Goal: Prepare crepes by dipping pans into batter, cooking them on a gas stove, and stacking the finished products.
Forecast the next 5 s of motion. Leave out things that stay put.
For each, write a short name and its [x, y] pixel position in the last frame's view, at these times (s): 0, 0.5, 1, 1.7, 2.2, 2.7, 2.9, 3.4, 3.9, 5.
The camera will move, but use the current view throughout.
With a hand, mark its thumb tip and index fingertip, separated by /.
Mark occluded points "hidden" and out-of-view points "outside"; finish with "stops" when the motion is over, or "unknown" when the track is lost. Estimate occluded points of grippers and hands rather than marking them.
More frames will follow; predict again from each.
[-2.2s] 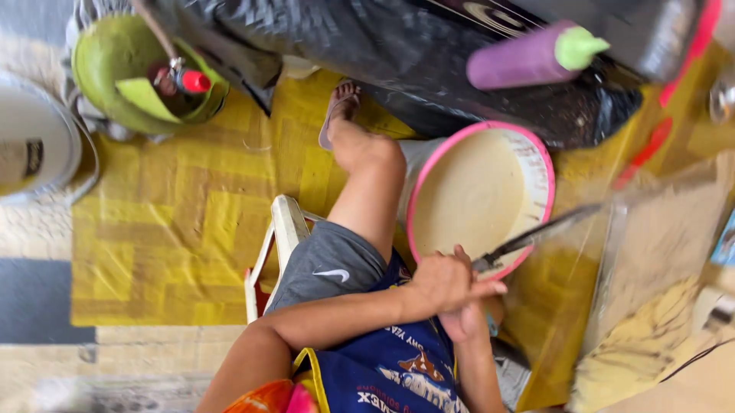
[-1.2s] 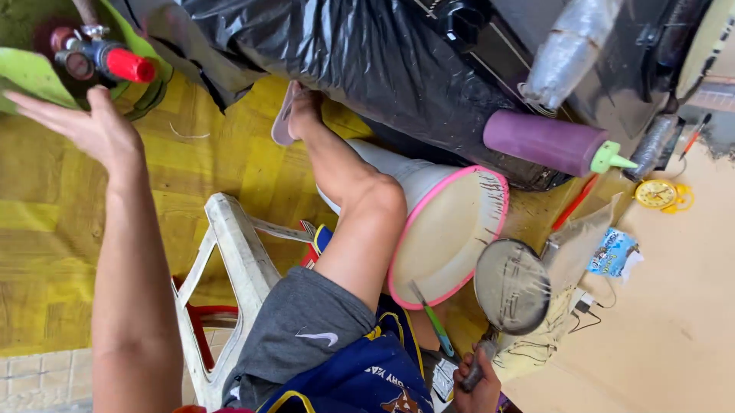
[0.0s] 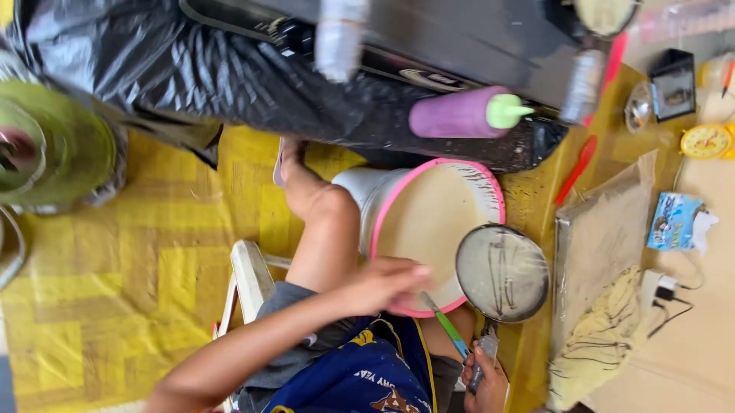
small black frying pan with wrapped handle: [502, 273] [531, 245] outside [585, 6] stops
small black frying pan with wrapped handle: [603, 14] outside outside [677, 209] [681, 348] [709, 341] [675, 256] [300, 150] [430, 245] [308, 137]
purple squeeze bottle with green cap: [465, 114] [465, 114] [465, 114] [465, 114] [465, 114] [465, 114] [465, 114] [465, 114] [509, 307] [496, 183]
left hand: [412, 262]/[409, 271] [583, 84]/[552, 102] [658, 66]/[599, 101] [571, 294]/[544, 296] [548, 380]/[525, 370] [550, 353]/[531, 338] [588, 365]/[586, 317] [302, 332]/[290, 318] [366, 321]/[345, 330] [301, 319]/[289, 316]
right hand: [482, 353]/[475, 347] [501, 326]/[495, 328] [570, 102]/[557, 110] [579, 284]/[553, 263] [603, 371]/[621, 379] [644, 365]/[657, 370] [597, 336]/[572, 322] [431, 154]/[480, 141] [486, 313]/[501, 259] [464, 185]/[512, 163]

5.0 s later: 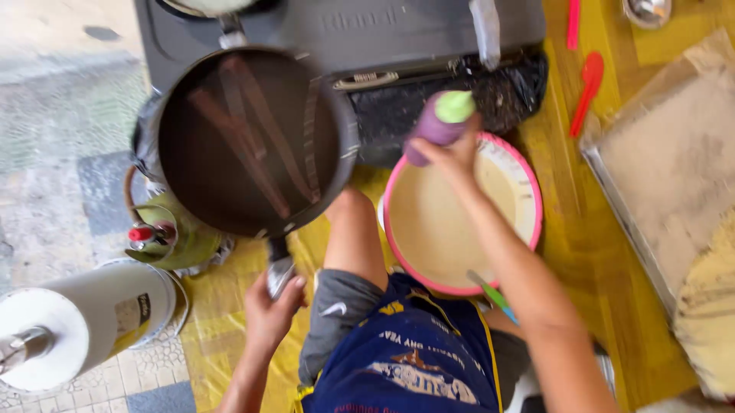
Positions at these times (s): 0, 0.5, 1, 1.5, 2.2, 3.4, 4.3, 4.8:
small black frying pan with wrapped handle: [253, 141] [395, 186] [455, 195] [479, 190] [482, 177] [547, 236] [497, 227] [480, 202]
purple squeeze bottle with green cap: [440, 126] [385, 91] stops
ladle with green handle: [490, 291] [513, 270] [537, 246] [519, 234] [541, 211] [562, 231] [479, 282] [475, 274]
left hand: [302, 278]/[297, 280] [353, 280]/[339, 279] [391, 250]/[365, 249] [419, 225]/[399, 242] [424, 249]/[423, 260] [453, 280]/[438, 287] [404, 249]/[396, 243] [403, 238]/[395, 238]
right hand: [417, 141]/[456, 105] [466, 263]/[475, 243] [572, 279]/[573, 281] [569, 295]/[577, 270] [594, 297]/[604, 267] [598, 316]/[619, 296] [503, 311]/[499, 292] [477, 273]/[486, 263]

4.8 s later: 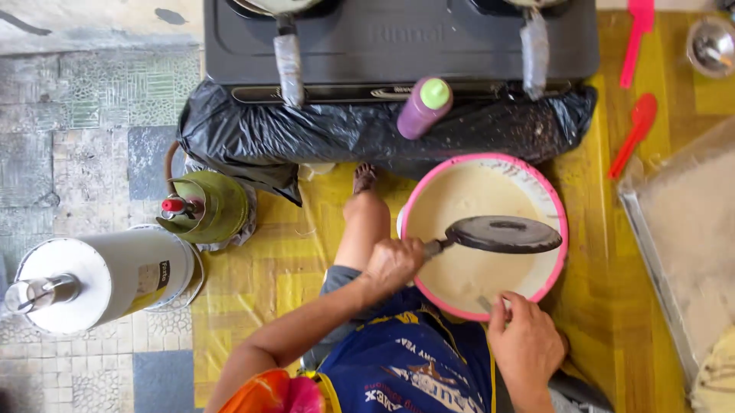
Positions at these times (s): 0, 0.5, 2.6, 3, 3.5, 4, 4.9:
small black frying pan with wrapped handle: [503, 234] [501, 221] hidden hidden outside stops
small black frying pan with wrapped handle: [279, 6] [279, 6] outside [709, 163] [287, 124] [389, 180] [539, 287]
purple squeeze bottle with green cap: [424, 109] [424, 109] [424, 109] [424, 109] [424, 109] [542, 187] [600, 396]
ladle with green handle: [487, 305] hidden [516, 335] stops
left hand: [420, 256]/[411, 255] [428, 275]/[411, 268] [360, 233]/[352, 240] [539, 301]/[544, 264] [334, 273]/[329, 258] [364, 285]/[354, 291] [467, 339]/[451, 340]
right hand: [489, 306]/[500, 297] [315, 97]/[321, 94] outside [661, 288]/[627, 288] [423, 151]/[457, 137] [515, 189]/[566, 168] [570, 388]/[603, 374]

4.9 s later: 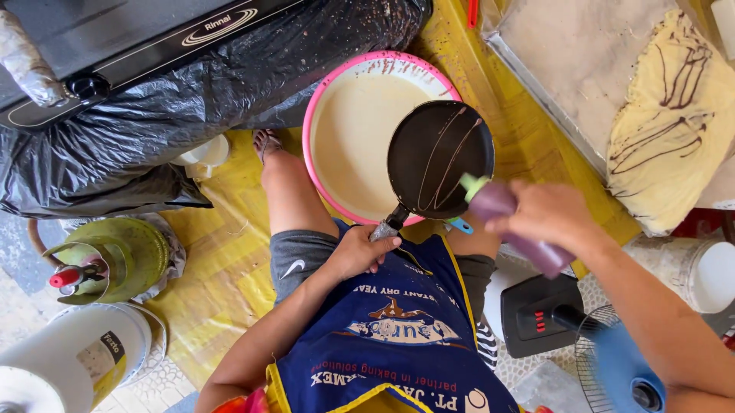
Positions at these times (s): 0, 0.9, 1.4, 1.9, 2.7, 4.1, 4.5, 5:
small black frying pan with wrapped handle: [441, 159] [34, 124] [361, 140] [378, 121] [386, 101] [454, 129] [481, 135] [447, 137]
purple squeeze bottle with green cap: [517, 224] [263, 24] stops
ladle with green handle: [458, 225] [447, 202] [441, 190] [480, 174] [483, 98] [526, 130] [517, 123] [528, 124]
left hand: [398, 239]/[389, 248] [211, 260]/[217, 265] [329, 223]/[313, 229] [332, 186]/[309, 187] [340, 187]/[346, 205] [389, 211]/[385, 223] [408, 224]/[404, 235] [384, 210]/[371, 221]
right hand: [491, 231]/[514, 205] [267, 64]/[301, 5] [458, 200]/[460, 194] [528, 199]/[527, 178] [527, 168]/[532, 134] [551, 206]/[568, 178] [553, 197]/[565, 166] [551, 200]/[569, 174]

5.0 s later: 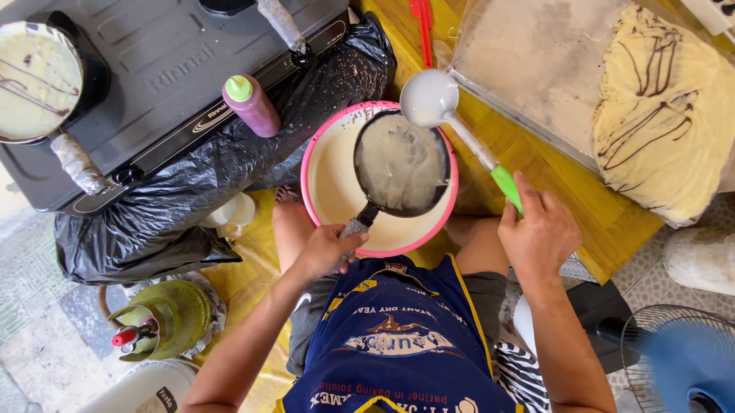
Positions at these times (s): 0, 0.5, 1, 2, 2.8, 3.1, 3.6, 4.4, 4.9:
small black frying pan with wrapped handle: [276, 18] [276, 18] [276, 18] [276, 18] outside outside outside outside [182, 102]
small black frying pan with wrapped handle: [402, 163] [410, 150] [415, 152] [382, 153] outside outside outside stops
ladle with green handle: [469, 139] [475, 142] [486, 135] [427, 224] [443, 228] stops
left hand: [365, 235]/[357, 247] [362, 232]/[354, 244] [364, 229]/[358, 242] [340, 219]/[326, 218] [304, 61]/[311, 74] [263, 10]/[275, 28] [331, 138]/[371, 153] [447, 192]/[443, 190] [308, 222]/[299, 205]
right hand: [511, 202]/[516, 175] [517, 207]/[525, 187] [514, 203]/[530, 180] [442, 241]/[439, 225] outside [518, 101]/[484, 91] [644, 174]/[665, 161] [680, 95]/[708, 55] [314, 170]/[305, 199]

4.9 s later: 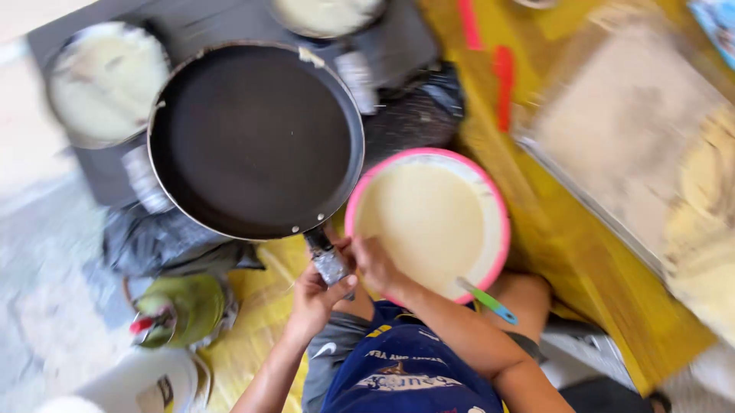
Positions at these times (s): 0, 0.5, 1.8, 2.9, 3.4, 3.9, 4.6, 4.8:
small black frying pan with wrapped handle: [256, 141] [262, 222] [243, 204] [410, 232] [428, 229] [411, 212] [464, 246] [463, 267]
purple squeeze bottle with green cap: [332, 154] [350, 166] [387, 172] [330, 150] stops
ladle with green handle: [482, 297] [482, 297] [482, 297] [514, 270] [488, 270] [501, 232] [500, 261] [502, 263]
left hand: [353, 284]/[346, 261] [296, 333]/[292, 324] [286, 317]/[286, 322] [362, 295]/[344, 296] [381, 272]/[367, 291] [369, 272]/[372, 291] [414, 277]/[406, 297] [417, 295]/[398, 313]
right hand: [366, 226]/[350, 249] [336, 180]/[359, 135] [372, 188]/[399, 147] [553, 297]/[555, 290] [548, 322]/[540, 291] [560, 298]/[553, 267] [556, 330]/[552, 296] [548, 327]/[551, 293]

